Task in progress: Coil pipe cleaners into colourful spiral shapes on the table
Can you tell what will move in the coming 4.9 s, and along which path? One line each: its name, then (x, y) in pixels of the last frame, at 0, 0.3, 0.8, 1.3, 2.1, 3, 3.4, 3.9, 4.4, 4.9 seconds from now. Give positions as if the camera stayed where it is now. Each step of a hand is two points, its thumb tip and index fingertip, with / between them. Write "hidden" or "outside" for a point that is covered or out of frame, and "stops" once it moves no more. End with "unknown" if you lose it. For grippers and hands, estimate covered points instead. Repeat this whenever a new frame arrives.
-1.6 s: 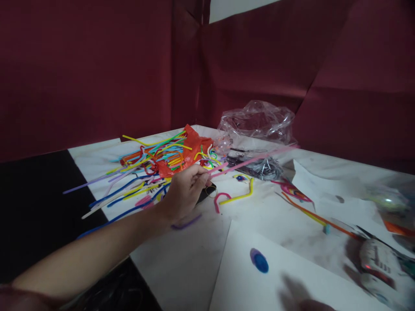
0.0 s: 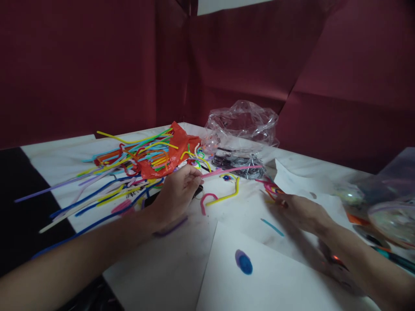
long pink pipe cleaner: (227, 170) (217, 185) (209, 192) (203, 195) stops
short yellow pipe cleaner: hidden (268, 199) (242, 251) hidden (234, 271) (235, 268) (235, 264) (234, 261) (233, 262) (236, 261)
left hand: (201, 176)/(201, 178) (198, 176)/(198, 176) (220, 211)/(222, 209) (236, 243)/(241, 251) (230, 244)/(239, 250) (231, 244)/(240, 245) (236, 256)/(245, 252) (241, 265)/(248, 254) (241, 266)/(245, 258) (243, 266)/(245, 258)
right hand: (278, 206)/(280, 204) (271, 205)/(277, 208) (250, 240)/(253, 247) (252, 243)/(245, 248) (252, 241)/(249, 246) (253, 251)/(248, 253) (254, 252)/(249, 253) (254, 252)/(250, 255) (254, 256)/(251, 264) (254, 264)/(251, 274)

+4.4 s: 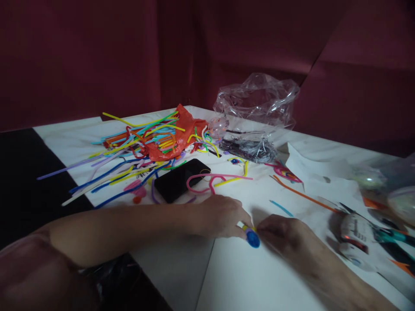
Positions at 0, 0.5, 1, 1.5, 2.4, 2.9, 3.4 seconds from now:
left hand: (248, 239)/(252, 233) (249, 239)/(251, 233) (240, 237)/(250, 228) (248, 240)/(253, 230) (250, 243)/(254, 232) (253, 247)/(256, 231) (249, 247)/(256, 231)
right hand: (262, 231)/(257, 238) (260, 238)/(256, 247) (261, 238)/(254, 246) (262, 236)/(256, 243) unknown

